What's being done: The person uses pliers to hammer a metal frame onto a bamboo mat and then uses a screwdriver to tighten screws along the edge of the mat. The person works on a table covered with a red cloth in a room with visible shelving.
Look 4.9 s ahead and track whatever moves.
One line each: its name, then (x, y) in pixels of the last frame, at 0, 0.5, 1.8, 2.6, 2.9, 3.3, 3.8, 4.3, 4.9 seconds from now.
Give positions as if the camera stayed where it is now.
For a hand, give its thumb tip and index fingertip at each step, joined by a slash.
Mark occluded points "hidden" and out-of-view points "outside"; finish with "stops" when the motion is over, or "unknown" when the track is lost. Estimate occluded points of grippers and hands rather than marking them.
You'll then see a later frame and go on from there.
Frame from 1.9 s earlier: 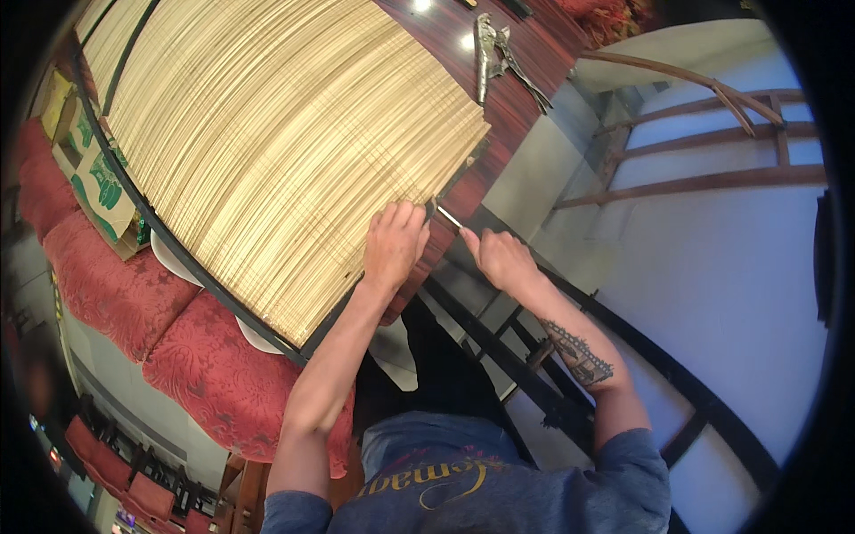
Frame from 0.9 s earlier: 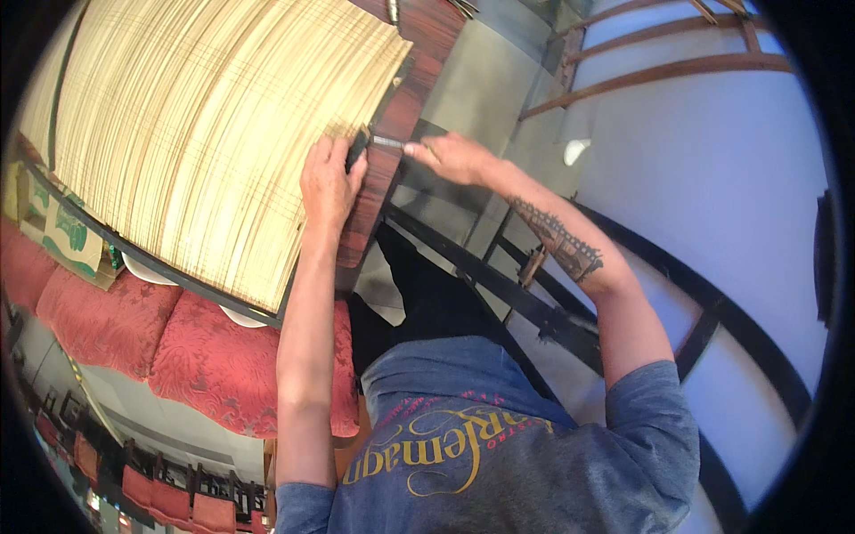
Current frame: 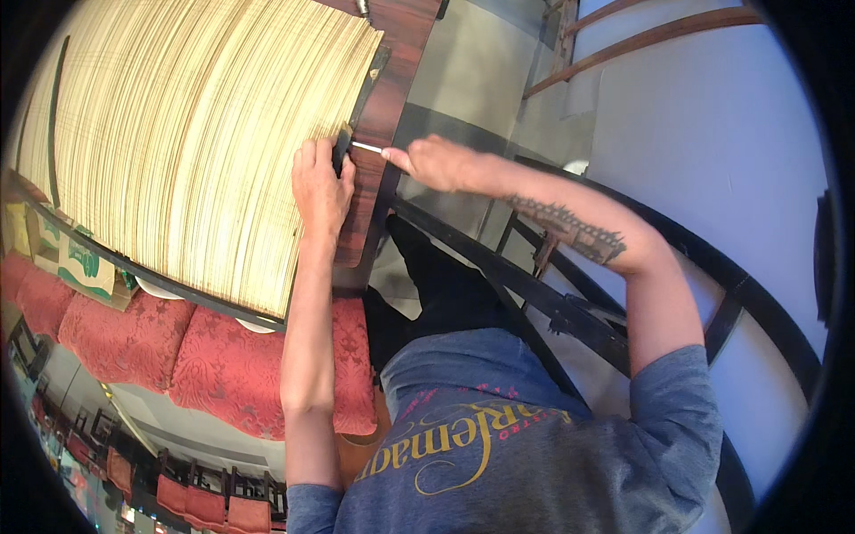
green and black screwdriver: (393, 155) (378, 140) (389, 156) (392, 154) (391, 169) (385, 154) (386, 147) (388, 125) (385, 146)
left hand: (345, 158)/(334, 142) (343, 155)/(330, 144) (344, 158)/(332, 147) (341, 156)/(328, 142) (339, 158)/(326, 144) (342, 160)/(331, 146) (341, 157)/(328, 142) (337, 155)/(322, 139) (335, 178)/(320, 163)
right hand: (382, 153)/(419, 171) (369, 139)/(409, 141) (377, 151)/(417, 170) (381, 153)/(425, 177) (372, 156)/(415, 186) (376, 153)/(406, 168) (371, 154)/(403, 156) (396, 176)/(388, 158) (376, 145)/(410, 146)

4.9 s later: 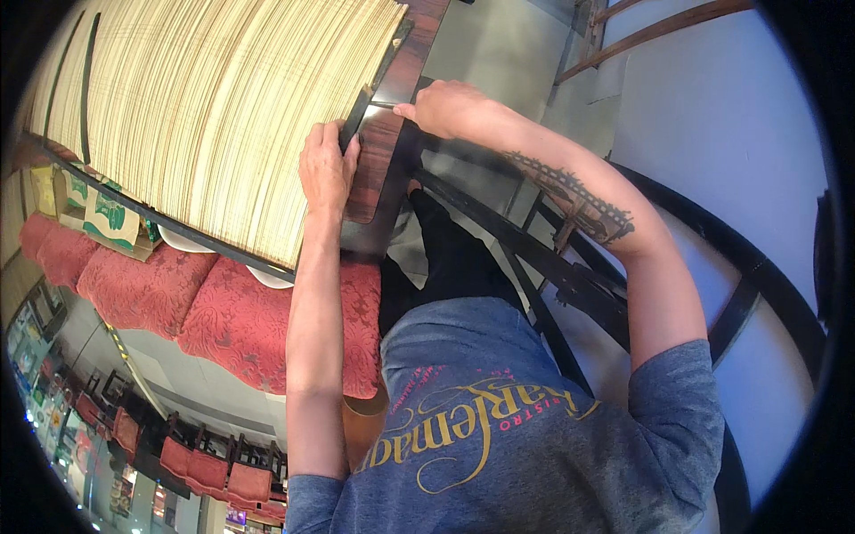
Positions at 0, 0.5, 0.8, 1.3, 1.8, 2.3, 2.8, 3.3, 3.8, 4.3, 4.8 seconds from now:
green and black screwdriver: (405, 111) (428, 136) (412, 134) (410, 125) (416, 121) (435, 100) (443, 107) (419, 112) (406, 108) (395, 135) (397, 111)
left hand: (355, 138)/(342, 123) (352, 129)/(340, 114) (351, 129)/(336, 113) (351, 129)/(341, 116) (357, 131)/(346, 115) (374, 112)/(366, 109) (400, 92)/(389, 88) (393, 113)/(376, 107) (357, 119)/(340, 109) (356, 120)/(342, 110) (350, 118)/(336, 108)
right hand: (395, 108)/(430, 113) (423, 134)/(427, 137) (409, 135)/(412, 141) (408, 135)/(415, 129) (419, 134)/(423, 126) (433, 112)/(432, 99) (439, 108)/(447, 120) (424, 118)/(426, 113) (405, 115)/(416, 114) (385, 129)/(402, 144) (395, 118)/(410, 117)

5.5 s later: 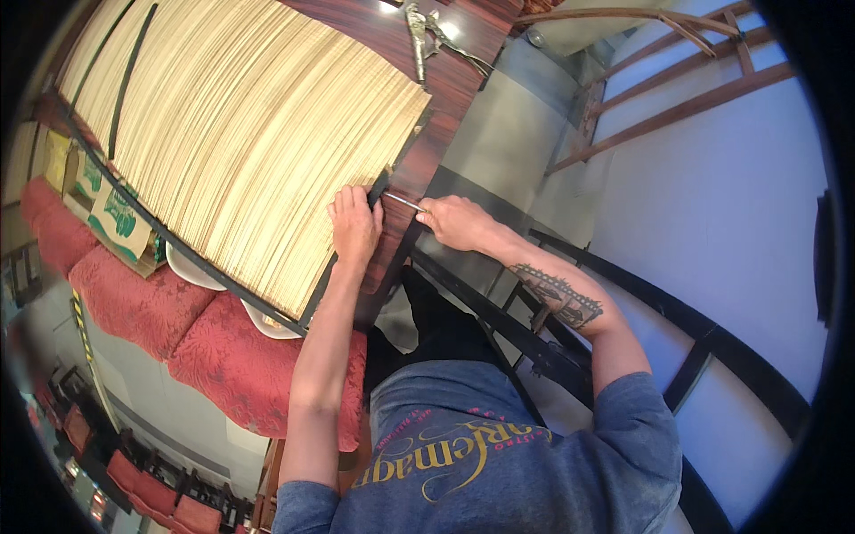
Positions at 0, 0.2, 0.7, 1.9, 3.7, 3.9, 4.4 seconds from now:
green and black screwdriver: (423, 210) (419, 203) (451, 152) (425, 141) (426, 134) stops
left hand: (376, 205)/(367, 191) (381, 203)/(371, 191) (383, 206)/(372, 191) (396, 191)/(384, 180) (400, 188)/(391, 174) stops
right hand: (420, 217)/(424, 213) (420, 214)/(426, 208) (453, 158)/(453, 156) (429, 148)/(436, 117) (426, 107)/(443, 93) (429, 109)/(447, 94) (429, 108)/(447, 86)

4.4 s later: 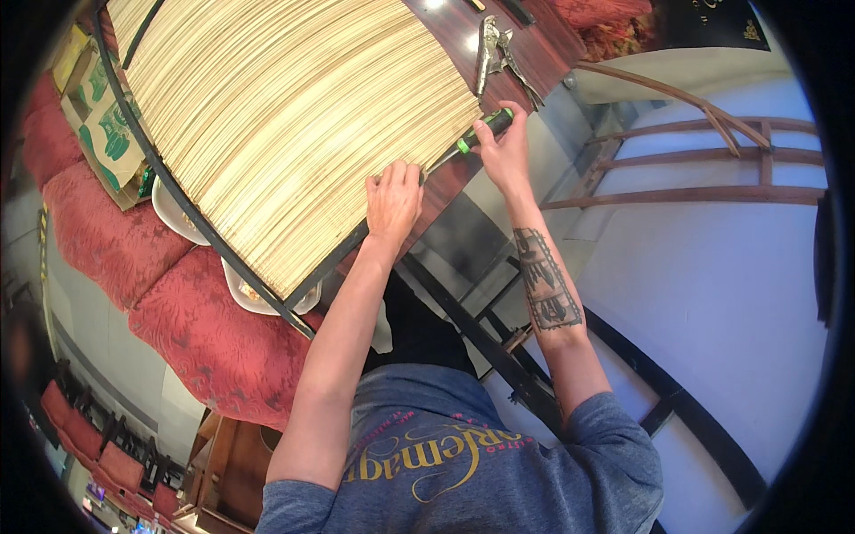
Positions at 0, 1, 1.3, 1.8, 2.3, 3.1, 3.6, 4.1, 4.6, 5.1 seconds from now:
green and black screwdriver: (464, 144) (453, 155) (454, 155) (458, 153) (443, 150) (472, 205) (424, 258) (386, 280) (374, 286) (373, 275)
left hand: (419, 189)/(417, 171) (419, 189)/(415, 172) (419, 187)/(415, 170) (411, 185)/(410, 168) (400, 187)/(395, 165) (379, 187)/(372, 169) (376, 201)/(373, 171) (328, 254)/(326, 222) (325, 260)/(313, 240) (339, 240)/(332, 219)
right hand: (476, 122)/(498, 106) (462, 133)/(482, 122) (465, 133)/(486, 119) (471, 128)/(492, 118) (460, 127)/(483, 118) (497, 233)/(483, 230) (430, 285)/(414, 279) (393, 294)/(395, 286) (376, 301)/(382, 287) (373, 292)/(377, 274)

